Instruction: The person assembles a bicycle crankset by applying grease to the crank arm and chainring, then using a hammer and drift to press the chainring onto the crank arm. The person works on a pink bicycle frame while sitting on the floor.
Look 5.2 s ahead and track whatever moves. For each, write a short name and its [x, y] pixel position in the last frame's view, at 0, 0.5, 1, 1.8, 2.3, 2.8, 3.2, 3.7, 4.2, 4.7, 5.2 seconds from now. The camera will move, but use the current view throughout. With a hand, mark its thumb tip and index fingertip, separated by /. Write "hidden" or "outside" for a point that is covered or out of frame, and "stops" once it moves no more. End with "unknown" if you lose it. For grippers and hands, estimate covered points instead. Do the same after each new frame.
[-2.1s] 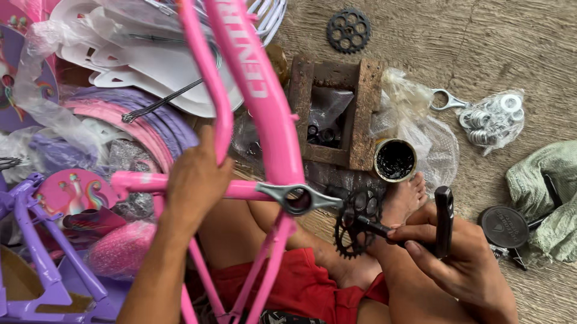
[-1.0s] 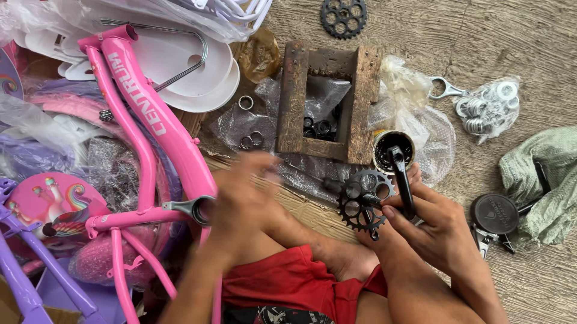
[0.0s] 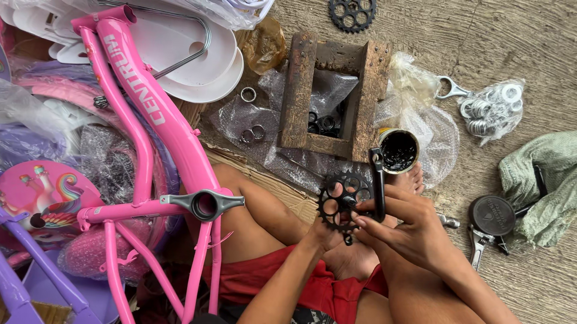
black crank arm with chainring: [356, 200] [325, 192] [331, 196] [346, 200] [342, 197] [346, 196] [346, 197] [346, 197] [347, 197] [357, 198] [359, 189]
small black bearing cone nut: hidden hidden [344, 112] [363, 175] [344, 207] [337, 197] [336, 198] [335, 198] [336, 198] [343, 198] [357, 195]
left hand: [334, 187]/[351, 192] [314, 182]/[328, 196] [322, 183]/[334, 192] [335, 185]/[339, 206] [330, 181]/[340, 197] [332, 181]/[345, 198] [333, 182]/[344, 198] [335, 180]/[342, 200] [334, 180]/[342, 199] [343, 178]/[348, 198] [340, 176]/[354, 199]
right hand: [362, 224]/[363, 206] [335, 119]/[331, 111] [348, 118]/[346, 102] [372, 180]/[359, 173] [348, 224]/[338, 199] [339, 213]/[331, 187] [339, 212]/[330, 186] [336, 211]/[332, 188] [337, 210]/[333, 188] [346, 212]/[343, 186] [360, 210]/[362, 184]

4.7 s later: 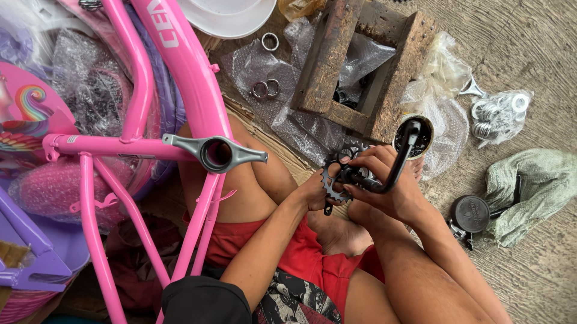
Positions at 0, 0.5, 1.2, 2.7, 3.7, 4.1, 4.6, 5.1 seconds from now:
small black bearing cone nut: [349, 175] [365, 174] [364, 179] [366, 178] [359, 181] [354, 177] stops
right hand: [349, 189]/[352, 163] [364, 190]/[373, 164] [366, 197]/[368, 160] [365, 160]/[363, 141] [365, 196]/[357, 166] [355, 191]/[350, 163] stops

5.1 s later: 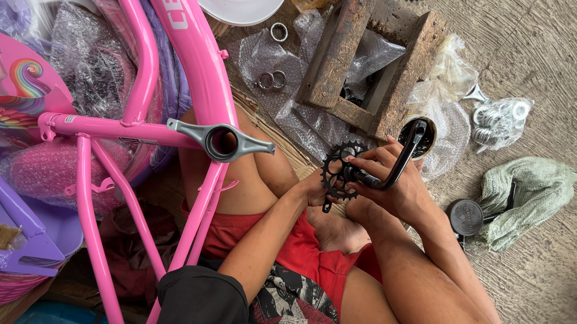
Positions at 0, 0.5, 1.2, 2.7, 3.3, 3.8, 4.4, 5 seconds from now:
right hand: [354, 186]/[349, 159] [349, 186]/[357, 161] [349, 186]/[362, 161] [358, 198]/[375, 171] [359, 187]/[360, 158] [352, 187]/[361, 160] [351, 198]/[363, 166] [355, 201]/[372, 182]

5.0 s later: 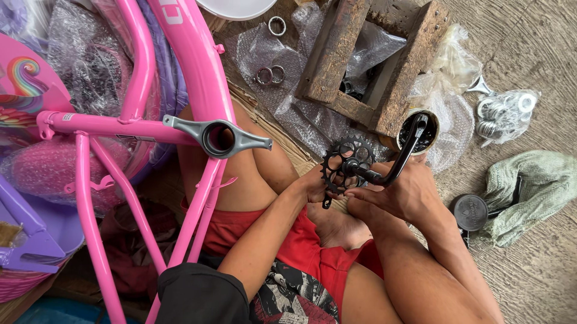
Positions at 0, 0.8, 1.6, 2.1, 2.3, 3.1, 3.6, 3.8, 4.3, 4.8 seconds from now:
right hand: [356, 197]/[374, 177] [357, 180]/[354, 158] [357, 188]/[363, 152] [355, 188]/[365, 162] [357, 189]/[363, 161] [358, 186]/[362, 161] [357, 191]/[361, 158] [356, 194]/[352, 153] [354, 191]/[351, 158] [357, 188]/[354, 158]

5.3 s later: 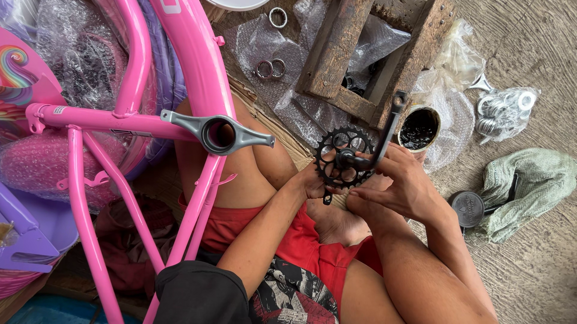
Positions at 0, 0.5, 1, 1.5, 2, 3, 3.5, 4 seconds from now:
black crank arm with chainring: [355, 160] [353, 160] [358, 165] [358, 163] [358, 159] [363, 164] [364, 171] [376, 169]
small black bearing cone nut: [345, 159] [344, 159] [349, 163] [348, 159] [345, 159] [348, 162] [348, 164] [357, 164]
right hand: [358, 194]/[358, 158] [359, 190]/[354, 151] [352, 191]/[349, 155] [352, 190]/[355, 151] [351, 195]/[364, 176] [351, 173]/[348, 149] [350, 177]/[352, 153] [357, 180]/[365, 152]

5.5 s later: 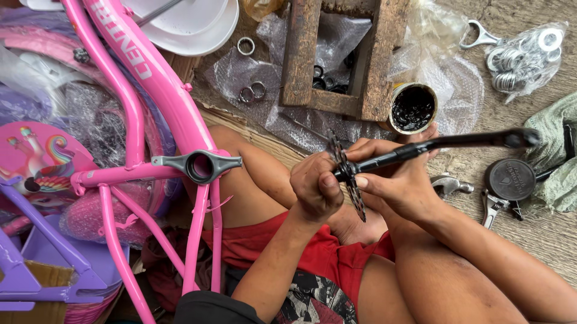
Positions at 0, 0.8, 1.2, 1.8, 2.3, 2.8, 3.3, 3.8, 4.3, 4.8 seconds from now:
black crank arm with chainring: [374, 165] [358, 143] [309, 134] [347, 73] [357, 68] [348, 66] stops
small black bearing cone nut: [351, 171] [338, 151] [295, 139] [334, 73] [348, 65] [336, 64] stops
black-handled screwdriver (drift): hidden hidden [338, 146] [338, 146] [338, 146] [338, 146] [338, 146] [335, 153] [410, 110] outside
steel claw hammer: [446, 189] [446, 189] [446, 189] [446, 189] [446, 189] [446, 189] [446, 189] [454, 194] [465, 190] [462, 192]
left hand: [333, 173]/[334, 170] [311, 143]/[303, 157] [269, 131]/[280, 145] [309, 60]/[311, 88] [325, 47]/[320, 69] [307, 77]/[304, 60] [296, 76]/[287, 61] [331, 168]/[340, 148] [399, 138]/[399, 104] outside
right hand: [356, 182]/[350, 162] [336, 161]/[325, 151] [413, 163]/[409, 144] [416, 149]/[432, 128] [407, 147]/[420, 132] [409, 174]/[416, 159] [399, 173]/[405, 158] [400, 179]/[412, 161] [407, 147]/[410, 134] [396, 179]/[409, 158]

